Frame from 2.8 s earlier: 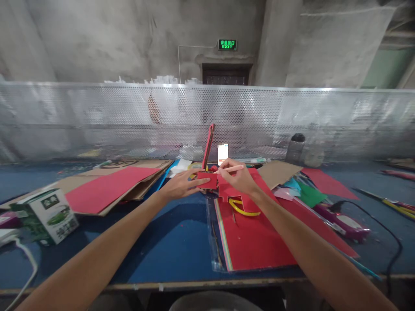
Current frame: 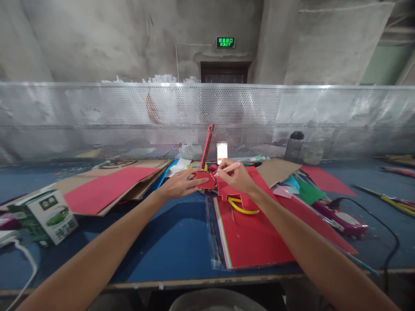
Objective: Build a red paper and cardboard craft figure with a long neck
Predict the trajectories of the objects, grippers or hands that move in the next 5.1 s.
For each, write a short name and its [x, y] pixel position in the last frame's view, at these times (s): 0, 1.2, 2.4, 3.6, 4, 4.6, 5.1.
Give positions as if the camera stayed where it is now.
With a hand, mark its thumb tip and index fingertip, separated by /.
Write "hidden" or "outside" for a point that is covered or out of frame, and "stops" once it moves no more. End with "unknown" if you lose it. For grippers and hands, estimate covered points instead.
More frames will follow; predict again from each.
pink pen: [228, 168] [214, 178] [219, 170] [215, 170] [223, 164] [213, 173] [217, 169]
right hand: [217, 171]/[219, 175] [209, 180]/[203, 179] [211, 178]/[209, 166] [210, 179]/[207, 169] [212, 172]/[214, 159] [206, 183]/[207, 170] [209, 174]/[210, 164]

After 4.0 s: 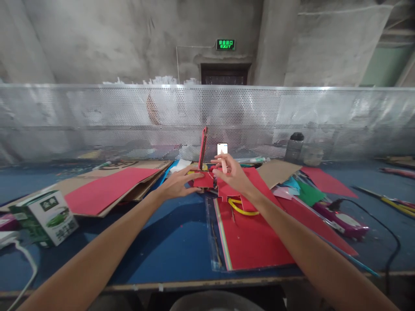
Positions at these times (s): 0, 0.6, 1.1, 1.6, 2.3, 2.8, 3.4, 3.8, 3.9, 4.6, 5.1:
pink pen: [224, 165] [213, 174] [217, 170] [215, 176] [213, 179] [212, 180] [213, 179] [213, 179] [213, 179] [226, 170] [222, 175]
right hand: [212, 172]/[214, 160] [206, 183]/[207, 171] [210, 175]/[211, 165] [207, 181]/[206, 182] [207, 183]/[203, 181] [206, 184]/[202, 182] [207, 183]/[204, 183] [207, 183]/[204, 184] [207, 184]/[204, 186] [218, 173]/[220, 176] [214, 181]/[215, 182]

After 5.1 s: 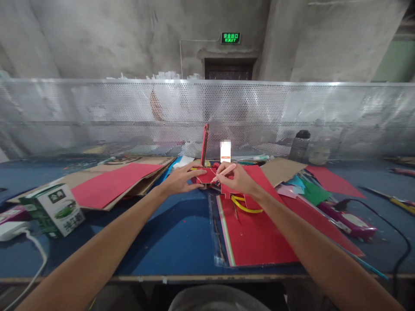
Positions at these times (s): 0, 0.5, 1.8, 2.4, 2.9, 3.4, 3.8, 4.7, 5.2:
red cardboard figure with long neck: [202, 167] [202, 167] [201, 167] [201, 167] [202, 167] [201, 168] [188, 158] [179, 163] [171, 167]
pink pen: [225, 172] [226, 171] [227, 170] [231, 166] [227, 169] [233, 167] [236, 163] [228, 172] [224, 176]
small red paper piece: [207, 176] [207, 176] [207, 175] [207, 176] [207, 176] [211, 174] [216, 169] [212, 184] [208, 187]
left hand: [201, 186]/[207, 172] [202, 186]/[207, 172] [201, 186]/[207, 172] [201, 186]/[207, 172] [202, 186]/[207, 173] [200, 183]/[206, 169] [186, 168]/[182, 153] unknown
right hand: [217, 178]/[219, 178] [218, 175]/[219, 176] [221, 174]/[221, 176] [224, 168]/[224, 173] [218, 172]/[216, 169] [221, 168]/[221, 166] [226, 166]/[226, 163] [220, 178]/[216, 176] [216, 180]/[213, 179]

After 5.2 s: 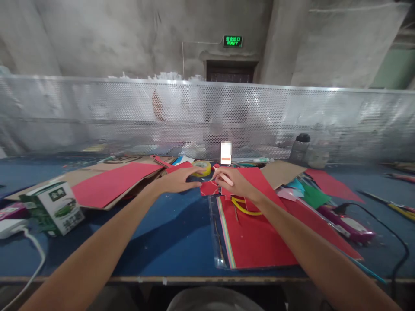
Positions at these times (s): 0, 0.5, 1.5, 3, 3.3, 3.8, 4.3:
pink pen: [226, 178] [211, 192] [187, 201] stops
small red paper piece: [209, 188] [194, 181] [195, 194] [195, 173] stops
yellow-handled scissors: [241, 206] [241, 206] hidden [229, 177] [227, 182] stops
red paper sheet with notched edge: [254, 181] [254, 181] hidden [250, 173] stops
left hand: [200, 184]/[208, 171] [189, 181]/[193, 181] [190, 192]/[192, 193] [199, 173]/[195, 174] [198, 171]/[196, 174] [200, 173]/[199, 178] [200, 173]/[199, 178]
right hand: [217, 181]/[214, 180] [216, 191]/[205, 184] unknown

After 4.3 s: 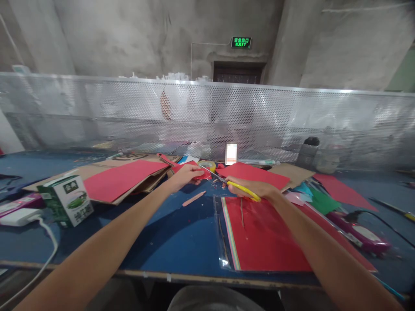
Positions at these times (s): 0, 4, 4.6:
left hand: [206, 173]/[204, 177] [204, 167]/[202, 169] [206, 168]/[204, 170]

